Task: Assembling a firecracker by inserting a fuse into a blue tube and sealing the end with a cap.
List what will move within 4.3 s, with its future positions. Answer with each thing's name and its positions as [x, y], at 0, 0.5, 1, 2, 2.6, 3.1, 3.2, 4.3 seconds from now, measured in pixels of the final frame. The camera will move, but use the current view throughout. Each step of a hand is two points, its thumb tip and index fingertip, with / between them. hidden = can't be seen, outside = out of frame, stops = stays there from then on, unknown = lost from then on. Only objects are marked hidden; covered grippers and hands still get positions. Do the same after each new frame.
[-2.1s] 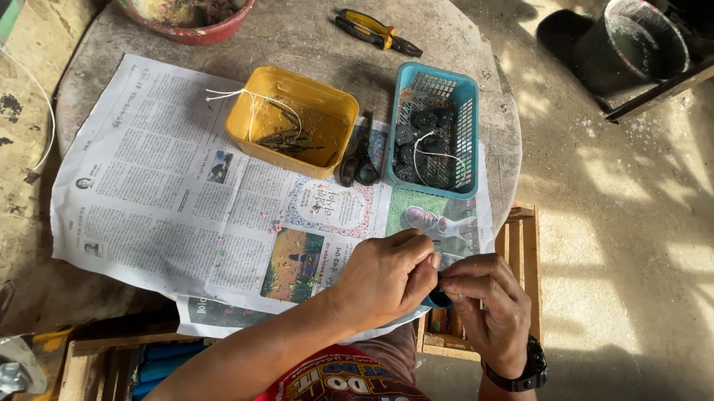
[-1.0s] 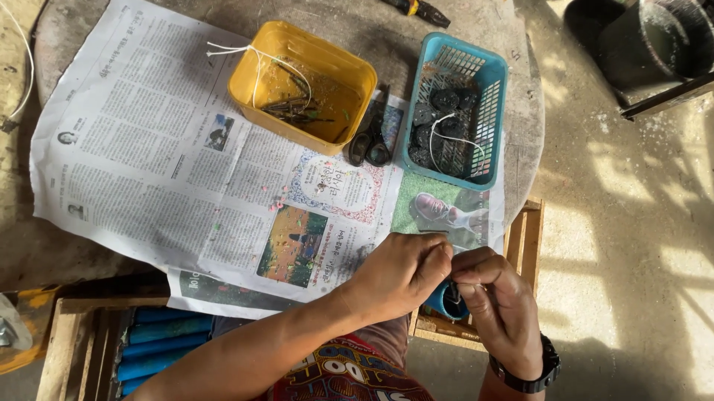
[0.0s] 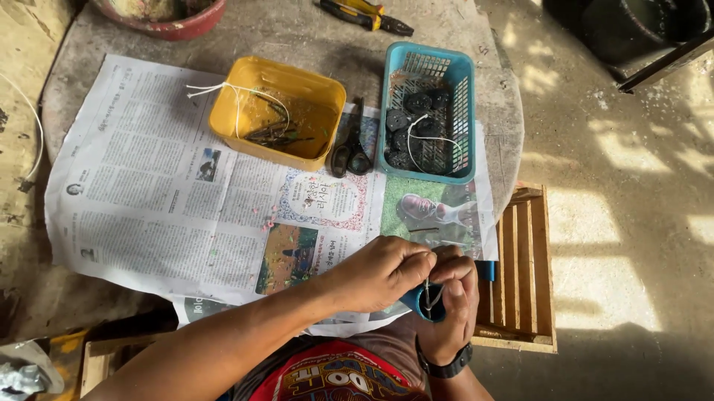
blue tube with dark end cap and string: [422, 299] [423, 300] [418, 284] [424, 269] [436, 278] [435, 277] [434, 281] [392, 277]
left hand: [430, 260]/[405, 280] [429, 261]/[400, 280] [416, 246]/[394, 269] [419, 237]/[414, 247] [433, 250]/[439, 245] [426, 257]/[426, 267] [425, 257]/[422, 264] [378, 300]/[372, 300]
right hand: [454, 285]/[436, 284] [468, 282]/[430, 285] [468, 247]/[420, 265] [446, 281]/[440, 270] [454, 275]/[446, 271] [454, 273]/[446, 257] [441, 307]/[445, 259] [404, 315]/[401, 271]

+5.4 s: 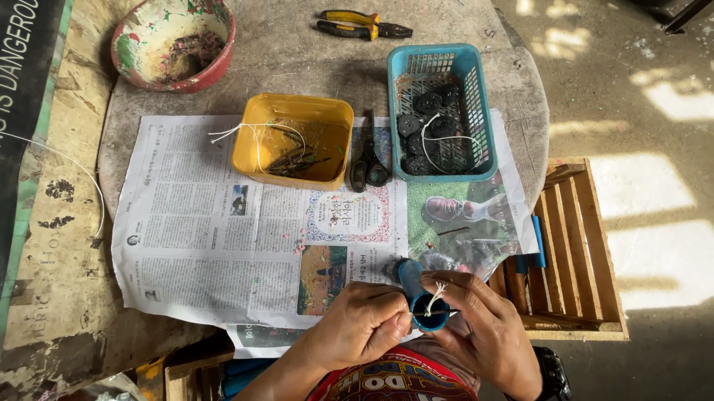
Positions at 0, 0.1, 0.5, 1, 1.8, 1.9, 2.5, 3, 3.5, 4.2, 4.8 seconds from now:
blue tube with dark end cap and string: [418, 291] [419, 292] [475, 257] [430, 260] [391, 273] [388, 274] [373, 276] [376, 284] [383, 290] [379, 295] [372, 282]
left hand: [405, 319]/[395, 328] [407, 316]/[391, 326] [384, 307]/[370, 235] [383, 306]/[379, 255] [378, 293]/[368, 246] [388, 305]/[370, 248] [370, 285]/[347, 255] [353, 311]/[331, 274] [377, 307]/[369, 260] [356, 313]/[359, 279] [351, 294]/[347, 276]
right hand: [428, 331]/[425, 282] [427, 331]/[426, 282] [555, 267]/[544, 245] [482, 254]/[466, 234] [379, 287]/[394, 232] [368, 292]/[386, 233] [362, 289]/[352, 236] [344, 298]/[343, 253] [372, 311]/[368, 244] [374, 319]/[378, 263] [374, 309]/[362, 247]

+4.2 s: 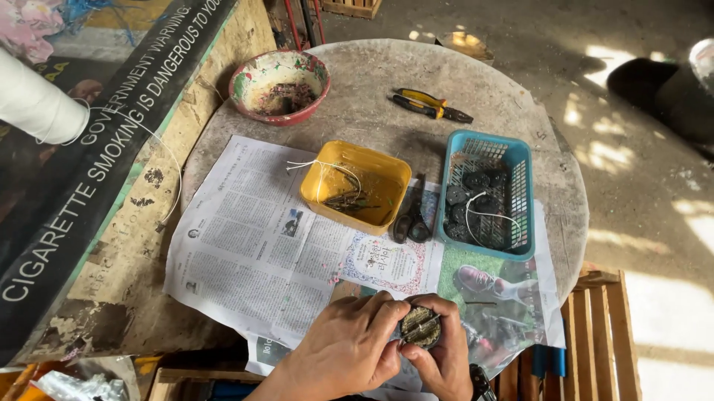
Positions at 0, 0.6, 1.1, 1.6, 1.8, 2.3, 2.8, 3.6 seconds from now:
blue tube with dark end cap and string: [416, 330] [414, 315] [405, 311] [406, 306] [409, 305] [410, 301] [398, 303] [386, 318]
left hand: [393, 340]/[403, 310] [392, 321]/[393, 304] [382, 324]/[389, 294] [383, 314]/[386, 295] [383, 313]/[387, 293] [384, 297]/[385, 289] [387, 323]/[376, 279] [386, 337]/[370, 292]
right hand: [409, 349]/[418, 303] [414, 337]/[409, 284] [397, 331]/[403, 285] [399, 323]/[401, 281] [402, 324]/[402, 281] [406, 321]/[403, 270] [393, 317]/[401, 271] [378, 338]/[384, 283]

